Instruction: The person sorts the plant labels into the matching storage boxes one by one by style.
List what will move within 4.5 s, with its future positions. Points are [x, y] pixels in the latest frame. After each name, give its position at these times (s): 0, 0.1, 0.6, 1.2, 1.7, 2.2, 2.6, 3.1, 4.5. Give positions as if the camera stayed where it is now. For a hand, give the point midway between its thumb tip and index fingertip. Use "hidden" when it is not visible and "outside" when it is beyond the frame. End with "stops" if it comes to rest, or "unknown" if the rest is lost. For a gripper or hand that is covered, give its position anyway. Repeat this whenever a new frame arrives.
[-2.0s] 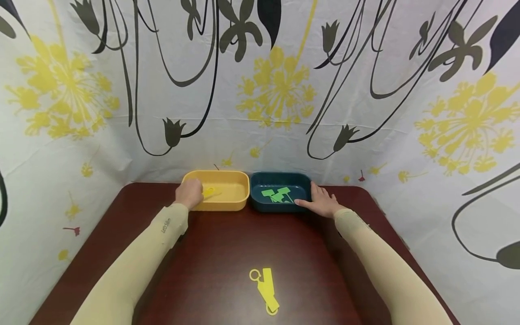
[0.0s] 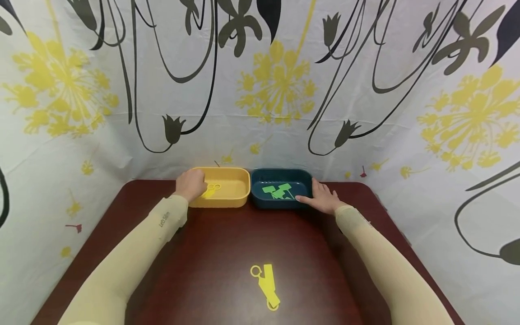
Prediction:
left hand: [206, 185] [206, 184] [211, 184] [227, 185] [235, 196] [251, 213] [260, 233] [266, 254] [275, 287]

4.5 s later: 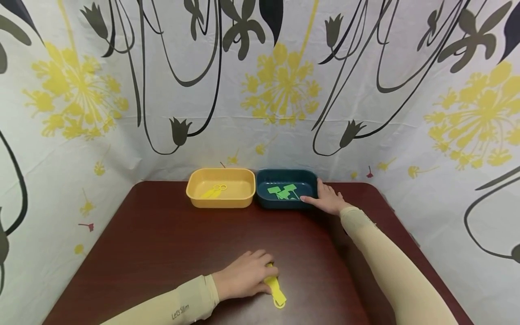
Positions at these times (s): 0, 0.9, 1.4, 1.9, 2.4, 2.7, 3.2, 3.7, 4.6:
yellow plant label with ring: [271, 283] [269, 283] [269, 283] [265, 267] [260, 248] [258, 239] [253, 222] [247, 210] [232, 193]
left hand: [280, 286] [274, 284] [276, 285] [269, 269] [264, 249] [262, 240] [257, 225] [252, 213] [235, 193]

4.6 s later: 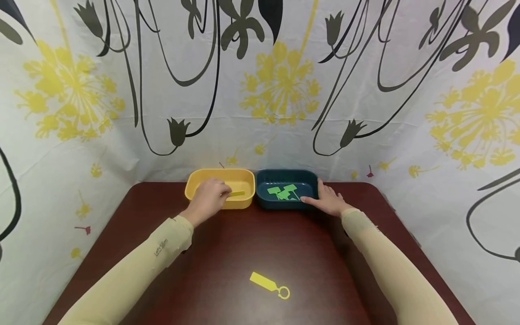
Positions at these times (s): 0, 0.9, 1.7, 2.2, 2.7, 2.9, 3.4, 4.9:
yellow plant label with ring: [232, 194] [223, 187] [221, 189] [220, 193] [219, 197] stops
left hand: [235, 194] [224, 188] [220, 190] [215, 190] [217, 192] [217, 194] [218, 193] [235, 182]

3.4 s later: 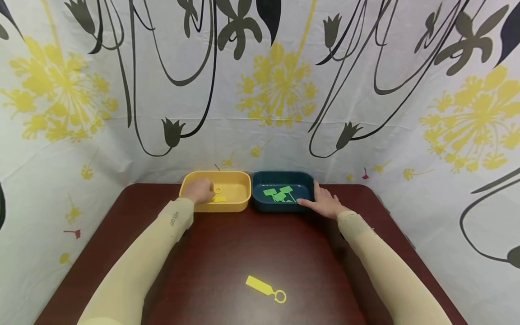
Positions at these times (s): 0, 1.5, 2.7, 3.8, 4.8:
left hand: [214, 195] [231, 184] [245, 207] [259, 252] [264, 277]

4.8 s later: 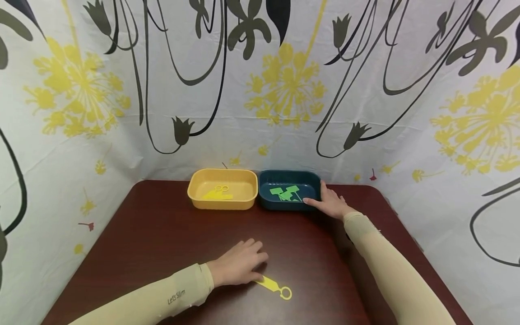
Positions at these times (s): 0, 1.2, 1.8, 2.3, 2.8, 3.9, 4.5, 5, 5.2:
yellow plant label with ring: [272, 285] [272, 281] [272, 279] [272, 272] [269, 260] [259, 218] [247, 198] [241, 185] [236, 182]
left hand: [270, 274] [272, 280] [272, 279] [272, 274] [268, 261] [259, 222] [248, 201] [243, 189] [239, 185]

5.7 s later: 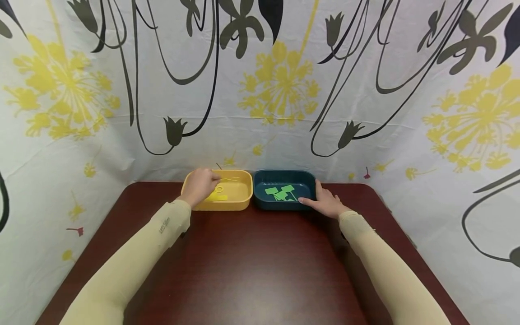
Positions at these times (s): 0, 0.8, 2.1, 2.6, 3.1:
yellow plant label with ring: [223, 179] [216, 187] [216, 194] [216, 194] hidden
left hand: [226, 181] [212, 183] [218, 182] [218, 181] [228, 189]

